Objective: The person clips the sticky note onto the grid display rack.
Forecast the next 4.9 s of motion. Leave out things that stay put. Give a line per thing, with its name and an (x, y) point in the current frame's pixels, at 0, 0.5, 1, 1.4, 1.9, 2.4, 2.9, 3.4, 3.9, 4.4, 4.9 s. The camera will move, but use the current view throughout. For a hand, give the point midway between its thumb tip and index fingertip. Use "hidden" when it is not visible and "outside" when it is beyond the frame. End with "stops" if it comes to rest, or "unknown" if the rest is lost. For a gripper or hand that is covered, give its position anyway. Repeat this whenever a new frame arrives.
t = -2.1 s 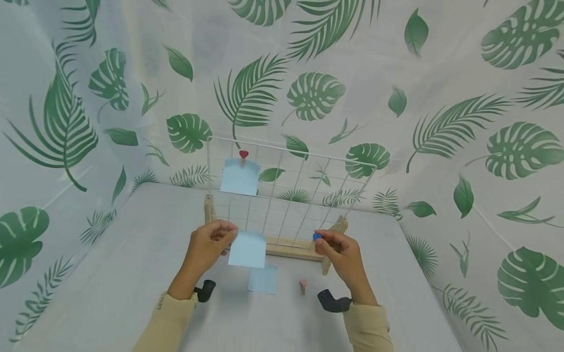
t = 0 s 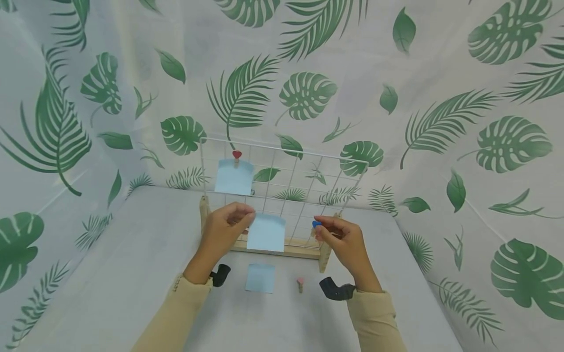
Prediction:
light blue sticky note: (266, 233) (270, 227) (273, 222) (274, 215) (275, 209) (277, 204) (280, 199) (280, 195) (281, 191) (282, 187) (281, 186)
blue heart clothespin: (316, 227) (314, 223) (313, 218) (311, 212) (310, 208) (309, 204) (307, 198) (303, 194) (301, 190) (305, 184) (296, 176)
left hand: (265, 214) (268, 210) (271, 204) (272, 197) (273, 191) (274, 185) (277, 181) (277, 177) (278, 173) (279, 170) (279, 168)
right hand: (324, 224) (324, 220) (322, 216) (321, 211) (321, 207) (320, 203) (319, 197) (315, 192) (312, 188) (315, 183) (310, 175)

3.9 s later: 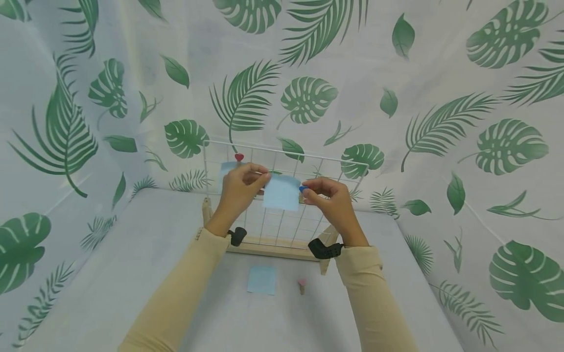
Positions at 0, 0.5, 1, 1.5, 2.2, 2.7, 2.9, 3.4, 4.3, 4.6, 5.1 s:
blue heart clothespin: (302, 192) (306, 186) (297, 178) (293, 167) (286, 167) stops
left hand: (279, 175) (280, 172) (280, 171) (280, 170) (280, 169) (280, 171) (278, 173) (278, 177) (282, 198) (282, 204) (282, 214)
right hand: (312, 190) (316, 185) (311, 177) (306, 165) (296, 165) (307, 163) (306, 167) (311, 178) (312, 201) (313, 207) (312, 217)

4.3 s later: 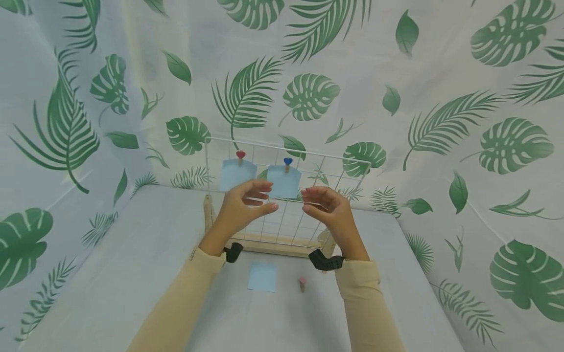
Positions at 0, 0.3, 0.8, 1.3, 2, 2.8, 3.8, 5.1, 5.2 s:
left hand: (284, 195) (283, 202) (283, 212) (283, 220) (279, 229) (277, 240) (277, 251) (274, 257) (274, 257)
right hand: (314, 199) (314, 205) (314, 215) (316, 224) (320, 234) (322, 243) (322, 254) (320, 264) (320, 265)

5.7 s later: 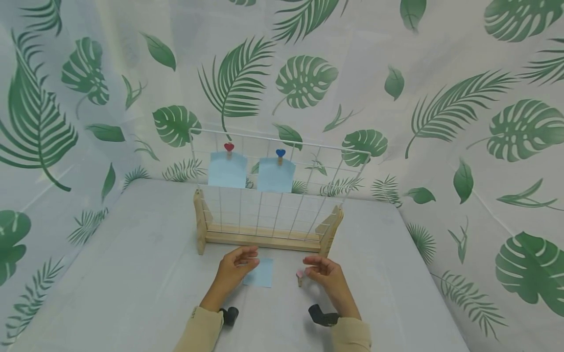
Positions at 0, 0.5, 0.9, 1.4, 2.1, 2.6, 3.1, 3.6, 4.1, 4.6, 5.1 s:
light blue sticky note: (258, 273) (258, 273) (258, 273) (258, 273) (259, 273) (260, 274) (260, 274) (263, 275) (267, 271) (272, 264) (280, 259)
pink heart clothespin: (300, 278) (300, 278) (300, 278) (298, 277) (301, 278) (302, 281) (305, 279) (305, 274) (311, 263) (314, 258) (322, 254)
left hand: (268, 255) (263, 255) (261, 255) (257, 258) (258, 262) (258, 264) (259, 261) (263, 262) (267, 257) (272, 249) (281, 243)
right hand: (314, 265) (312, 269) (312, 274) (308, 273) (310, 278) (311, 275) (314, 273) (315, 268) (319, 260) (322, 253) (330, 248)

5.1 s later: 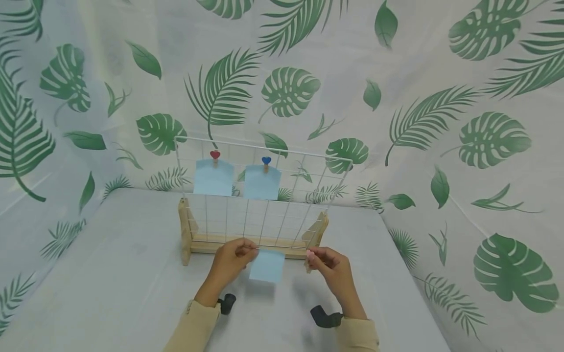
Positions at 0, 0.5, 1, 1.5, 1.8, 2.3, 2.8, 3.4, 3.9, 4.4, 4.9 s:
light blue sticky note: (267, 266) (272, 259) (277, 251) (282, 241) (288, 235) (293, 228) (298, 226) (301, 220) (304, 215) (307, 209) (306, 201)
pink heart clothespin: (308, 259) (312, 253) (318, 243) (322, 236) (323, 232) (324, 228) (326, 224) (328, 217) (327, 215) (330, 209) (329, 201)
left hand: (267, 250) (273, 241) (278, 234) (283, 223) (287, 220) (293, 215) (298, 211) (301, 205) (303, 199) (305, 194) (304, 187)
right hand: (316, 253) (320, 247) (326, 241) (331, 231) (332, 229) (334, 225) (335, 221) (337, 215) (337, 212) (339, 205) (339, 198)

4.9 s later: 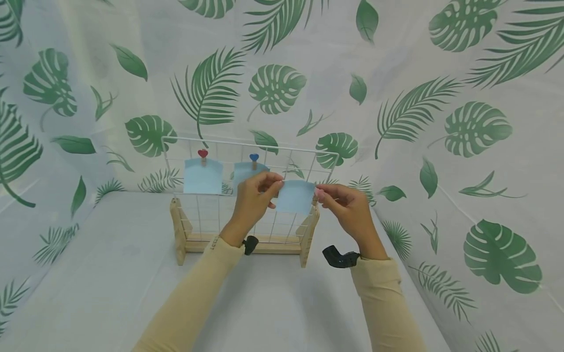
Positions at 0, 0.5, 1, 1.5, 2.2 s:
light blue sticky note: (295, 197) (294, 192) (295, 187) stops
pink heart clothespin: (317, 196) (315, 189) (311, 179) (310, 170) (302, 167)
left hand: (292, 182) (293, 177) (293, 174) stops
right hand: (327, 192) (325, 184) (322, 175) (324, 167) (313, 162)

